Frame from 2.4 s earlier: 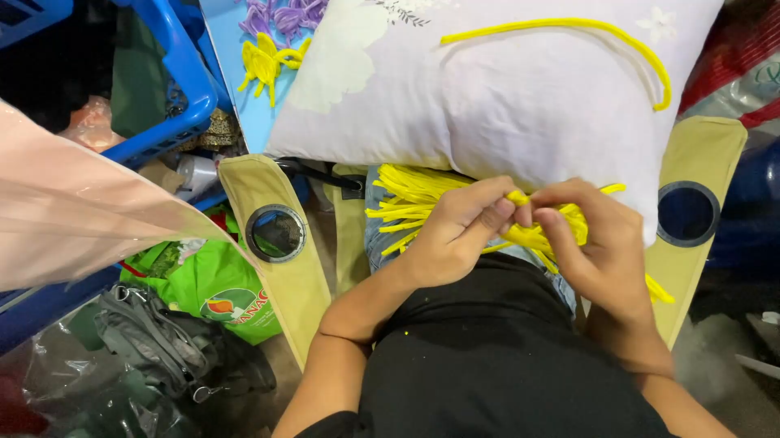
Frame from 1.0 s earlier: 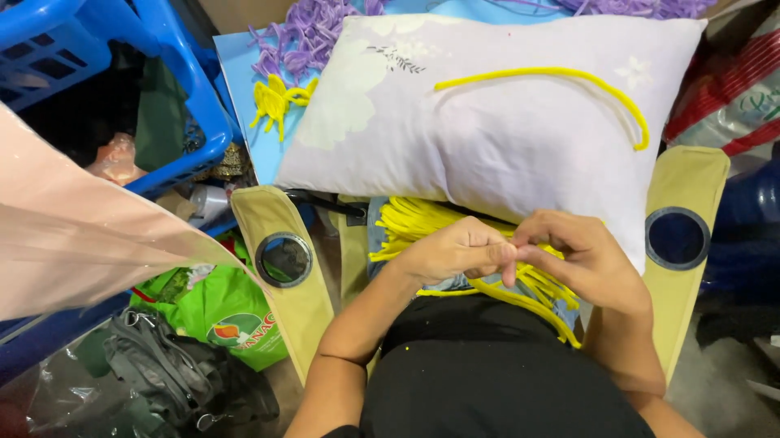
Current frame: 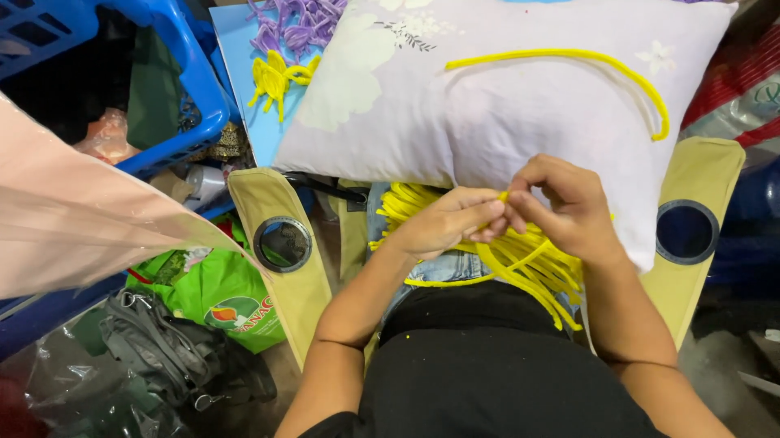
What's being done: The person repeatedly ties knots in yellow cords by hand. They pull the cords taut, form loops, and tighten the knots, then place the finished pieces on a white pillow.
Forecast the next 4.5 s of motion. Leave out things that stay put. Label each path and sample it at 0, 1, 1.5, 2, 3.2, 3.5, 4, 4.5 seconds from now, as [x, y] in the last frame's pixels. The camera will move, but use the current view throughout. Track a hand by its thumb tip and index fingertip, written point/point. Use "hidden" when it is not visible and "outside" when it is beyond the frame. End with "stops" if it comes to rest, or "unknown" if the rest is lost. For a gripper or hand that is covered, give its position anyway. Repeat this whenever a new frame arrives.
small bunch of yellow pipe cleaners: [509, 273] [414, 220] [390, 232] [374, 227] [292, 196] [434, 193] [487, 205] [472, 197]
left hand: [502, 206]/[514, 224] [255, 168]/[248, 162] [224, 191]/[215, 188] [214, 195]/[202, 195] [161, 225]/[158, 231] [290, 188]/[290, 193] [353, 176]/[359, 181] [335, 170]/[339, 172]
right hand: [508, 195]/[510, 195] [458, 232]/[432, 227] [454, 247]/[458, 264] [461, 236]/[459, 263] [463, 263]/[450, 264] [429, 285]/[412, 235] [534, 199]/[519, 208] [564, 205]/[554, 203]

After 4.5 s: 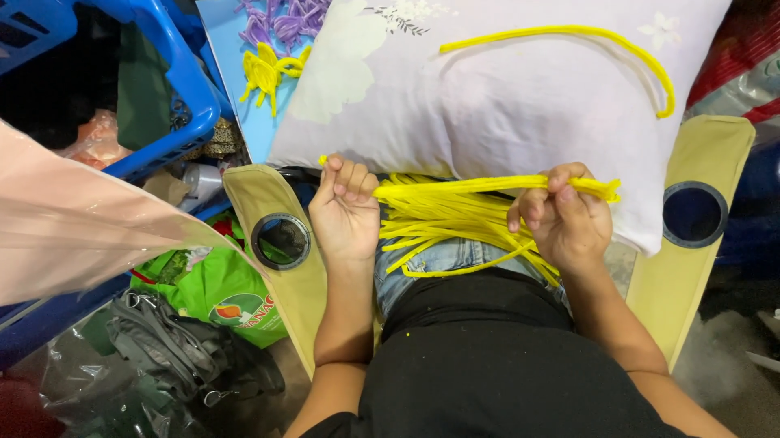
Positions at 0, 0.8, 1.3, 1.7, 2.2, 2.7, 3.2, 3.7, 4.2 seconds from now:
small bunch of yellow pipe cleaners: [469, 186] [481, 241] [485, 254] [455, 226] [455, 249] [447, 270] [462, 251] [449, 222] [420, 197]
left hand: [329, 164]/[333, 166] [481, 199]/[517, 192] [491, 211]/[524, 212] [430, 178]/[450, 202] [482, 219]/[484, 249] [495, 235]/[498, 269] [480, 230]/[488, 238] [419, 173]/[443, 195] [352, 174]/[378, 188]
right hand: [565, 191]/[554, 189] [487, 213]/[492, 253] [491, 218]/[494, 251] [486, 223]/[472, 228] [489, 222]/[491, 216] [493, 228]/[499, 229] [495, 214]/[502, 219] [478, 228]/[471, 214] [483, 220]/[477, 245]

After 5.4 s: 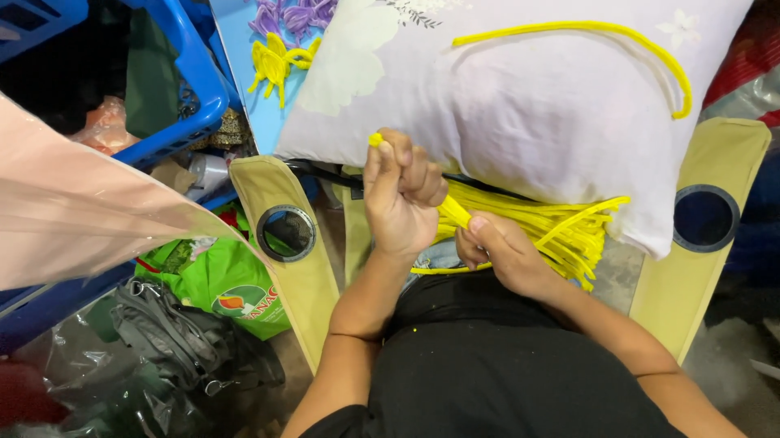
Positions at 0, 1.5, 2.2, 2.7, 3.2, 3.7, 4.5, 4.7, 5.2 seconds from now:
small bunch of yellow pipe cleaners: [446, 207] [424, 222] [460, 242] [460, 203] [487, 184] [470, 181] [456, 175] [457, 173] [437, 168]
left hand: [379, 142]/[402, 160] [367, 154]/[381, 171] [451, 152]/[452, 166] [432, 154]/[450, 170] [483, 178]/[515, 179] [476, 173]/[490, 195] [454, 175]/[488, 169] [456, 175]/[479, 195] [427, 167]/[438, 190]
right hand: [475, 216]/[478, 251] [444, 241]/[467, 273] [474, 225]/[473, 234] [468, 216]/[453, 216] [484, 197]/[477, 204] [478, 209]/[476, 207] [477, 208]/[470, 208] [480, 205]/[474, 207] [469, 205]/[477, 214]

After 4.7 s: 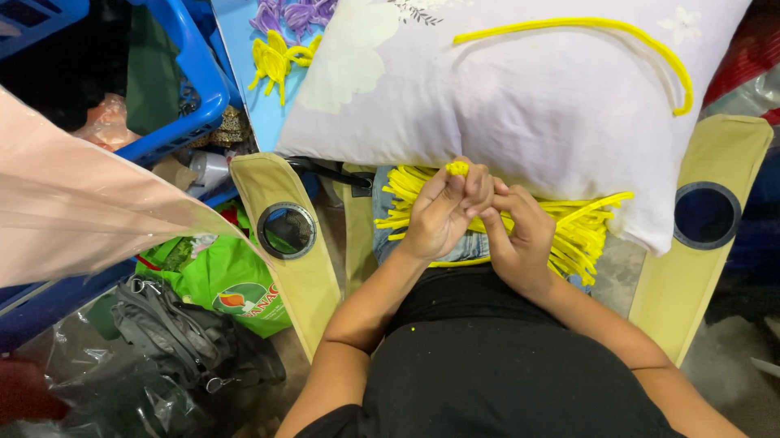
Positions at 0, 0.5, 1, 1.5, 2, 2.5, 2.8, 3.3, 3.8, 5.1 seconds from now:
small bunch of yellow pipe cleaners: [458, 170] [438, 165] [438, 164] [495, 157] [595, 114] [604, 117] [591, 126] [576, 142] [549, 137] [476, 179]
single yellow pipe cleaner: [600, 22] [600, 22] [600, 22] [600, 22] [600, 22] [618, 76] [629, 92] [597, 117] [590, 156] [484, 165]
left hand: [458, 172]/[481, 192] [429, 164]/[440, 187] [431, 163]/[440, 185] [489, 145]/[513, 141] [496, 81]/[515, 68] [500, 89]/[503, 105] [503, 123]/[501, 137] [490, 131]/[483, 147] [520, 177]/[515, 180] [357, 146]/[393, 147]
right hand: [482, 202]/[475, 204] [471, 202]/[479, 211] [470, 203]/[484, 213] [521, 175]/[513, 181] [623, 136]/[621, 141] [641, 137]/[640, 138] [631, 151]/[632, 149] [616, 167]/[614, 173] [584, 158]/[591, 156] [591, 187]/[579, 162]

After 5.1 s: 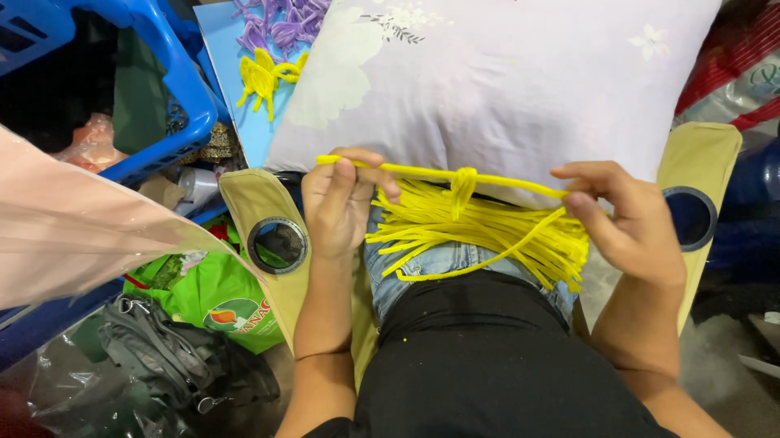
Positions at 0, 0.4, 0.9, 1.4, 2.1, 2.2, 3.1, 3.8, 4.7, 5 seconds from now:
small bunch of yellow pipe cleaners: [462, 191] [445, 193] [409, 200] [412, 198] [403, 184] [403, 184] [419, 188] [459, 198] [450, 243] [451, 252]
single yellow pipe cleaner: [469, 178] [461, 181] [435, 192] [435, 186] [430, 167] [429, 171] [442, 169] [490, 177] [481, 234] [486, 245]
left hand: [345, 163]/[381, 162] [320, 166]/[351, 167] [289, 171]/[321, 174] [294, 170]/[324, 172] [286, 168]/[316, 169] [286, 169]/[314, 168] [302, 168]/[328, 168] [351, 169]/[379, 173] [441, 174]/[470, 167] [463, 175]/[489, 184]
right hand: [573, 196]/[560, 172] [619, 202]/[605, 195] [589, 213]/[589, 186] [569, 204]/[564, 191] [563, 175]/[560, 175] [573, 171]/[569, 173] [596, 175]/[582, 166] [648, 166]/[652, 173] [598, 168]/[587, 157] [556, 172]/[555, 155]

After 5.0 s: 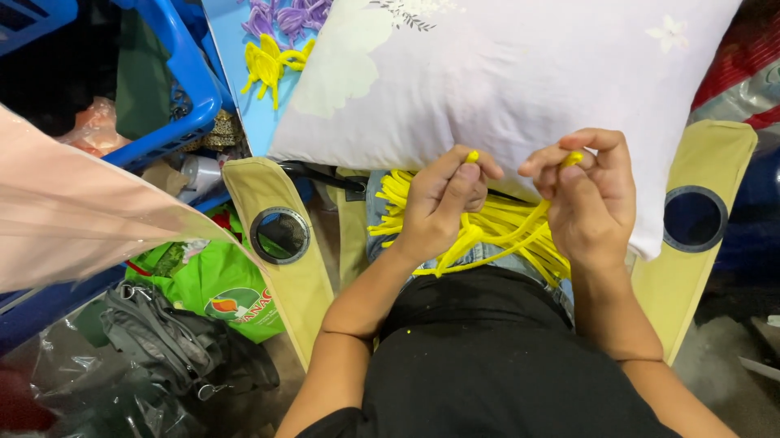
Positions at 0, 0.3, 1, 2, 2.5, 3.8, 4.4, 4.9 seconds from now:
single yellow pipe cleaner: [494, 240] [492, 235] [498, 220] [513, 200] [522, 208] [528, 258] [532, 290] [530, 288]
left hand: [472, 168]/[498, 178] [468, 160]/[504, 158] [509, 185]/[536, 180] [503, 190]/[525, 190] [517, 207]/[524, 208] [523, 257]/[482, 273] [525, 288]/[485, 292] [520, 285]/[481, 287]
right hand: [567, 167]/[567, 149] [528, 176]/[545, 176] [508, 182]/[537, 189] [515, 197]/[522, 195] [527, 201]/[537, 207] [533, 254]/[533, 251] [536, 290]/[550, 293] [538, 284]/[547, 293]

